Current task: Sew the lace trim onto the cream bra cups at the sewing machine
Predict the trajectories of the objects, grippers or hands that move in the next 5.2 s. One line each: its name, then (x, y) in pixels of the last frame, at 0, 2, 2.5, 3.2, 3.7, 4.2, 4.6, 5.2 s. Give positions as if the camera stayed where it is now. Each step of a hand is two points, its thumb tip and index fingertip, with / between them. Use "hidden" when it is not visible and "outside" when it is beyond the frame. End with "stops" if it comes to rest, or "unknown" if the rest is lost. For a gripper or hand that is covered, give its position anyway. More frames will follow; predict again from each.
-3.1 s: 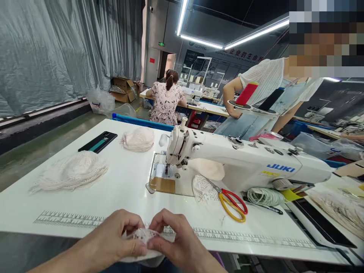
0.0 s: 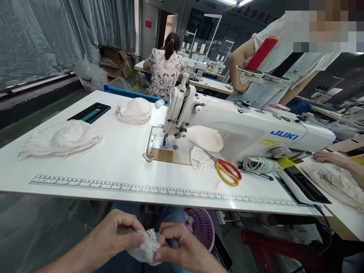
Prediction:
white lace cup piece: (147, 247) (159, 151) (161, 146) (160, 139) (160, 138) (158, 140) (154, 138) (157, 136)
right hand: (152, 268)/(159, 261) (168, 152)/(165, 154) (167, 150)/(167, 146) (168, 150)/(166, 150) (170, 152)/(166, 149) (164, 158)/(165, 148) (163, 160)/(164, 150) (166, 157)/(169, 145)

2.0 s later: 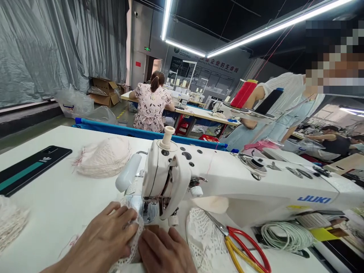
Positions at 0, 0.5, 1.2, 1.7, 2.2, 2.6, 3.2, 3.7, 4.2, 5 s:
white lace cup piece: (130, 237) (133, 230) (134, 210) (135, 206) (129, 216) (121, 217) (128, 207) outside hidden hidden
right hand: (145, 240)/(142, 242) (142, 247)/(145, 223) (142, 255)/(143, 236) (146, 252)/(143, 232) outside/(141, 231) outside/(139, 234) (138, 271)/(147, 226) outside unknown

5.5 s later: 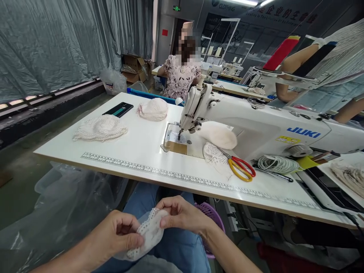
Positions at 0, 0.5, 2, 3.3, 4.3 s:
white lace cup piece: (145, 234) (148, 235) (147, 234) (149, 244) (192, 172)
left hand: (147, 239)/(138, 246) (148, 245)/(146, 247) (151, 230)/(133, 239) (154, 240)/(134, 246) (185, 162)/(172, 168)
right hand: (160, 223)/(153, 217) (157, 219)/(154, 222) (156, 236)/(149, 226) (157, 233)/(156, 236) (197, 157)/(200, 161)

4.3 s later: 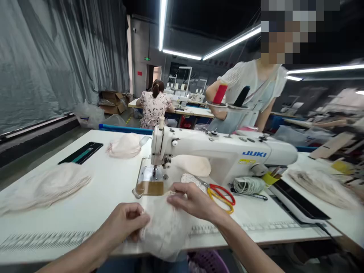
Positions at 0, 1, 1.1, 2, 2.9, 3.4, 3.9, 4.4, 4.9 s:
white lace cup piece: (164, 226) (157, 187) (159, 182) (159, 176) (160, 177) (161, 178) (162, 176) (161, 171) (155, 200)
left hand: (153, 215)/(140, 226) (153, 182)/(157, 187) (153, 179)/(157, 181) (151, 175)/(156, 178) (152, 179)/(156, 183) (152, 178)/(156, 182) (152, 179)/(156, 183) (147, 175)/(156, 174) (146, 206)/(150, 194)
right hand: (168, 202)/(172, 207) (155, 201)/(160, 193) (156, 193)/(161, 187) (156, 187)/(157, 185) (162, 185)/(168, 192) (163, 187)/(162, 190) (165, 180)/(162, 186) (161, 186)/(161, 175) (165, 192)/(164, 196)

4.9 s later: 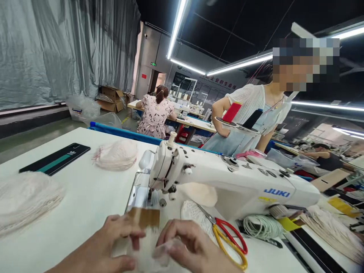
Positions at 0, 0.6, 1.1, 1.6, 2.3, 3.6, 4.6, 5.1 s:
white lace cup piece: (149, 254) hidden hidden hidden hidden hidden (127, 217) (137, 213)

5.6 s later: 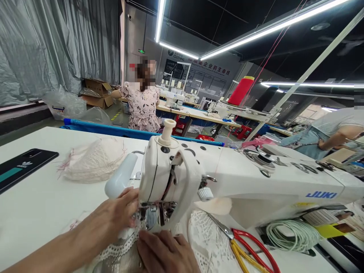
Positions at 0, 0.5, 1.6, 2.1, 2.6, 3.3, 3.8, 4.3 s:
white lace cup piece: (119, 249) (129, 210) (116, 227) (127, 212) (128, 205) (131, 209) (130, 207) (129, 206)
white lace cup piece: (209, 243) (209, 243) (209, 243) (209, 243) (208, 263) (188, 264) (188, 264) outside
red and yellow scissors: (239, 243) (239, 243) (239, 243) (239, 243) (239, 243) (216, 241) (236, 262) (278, 266)
right hand: (146, 244)/(141, 242) (136, 265)/(139, 252) outside/(140, 247) (140, 254)/(138, 251) (197, 227)/(197, 236) (221, 253)/(215, 239) outside/(234, 249) outside/(214, 271)

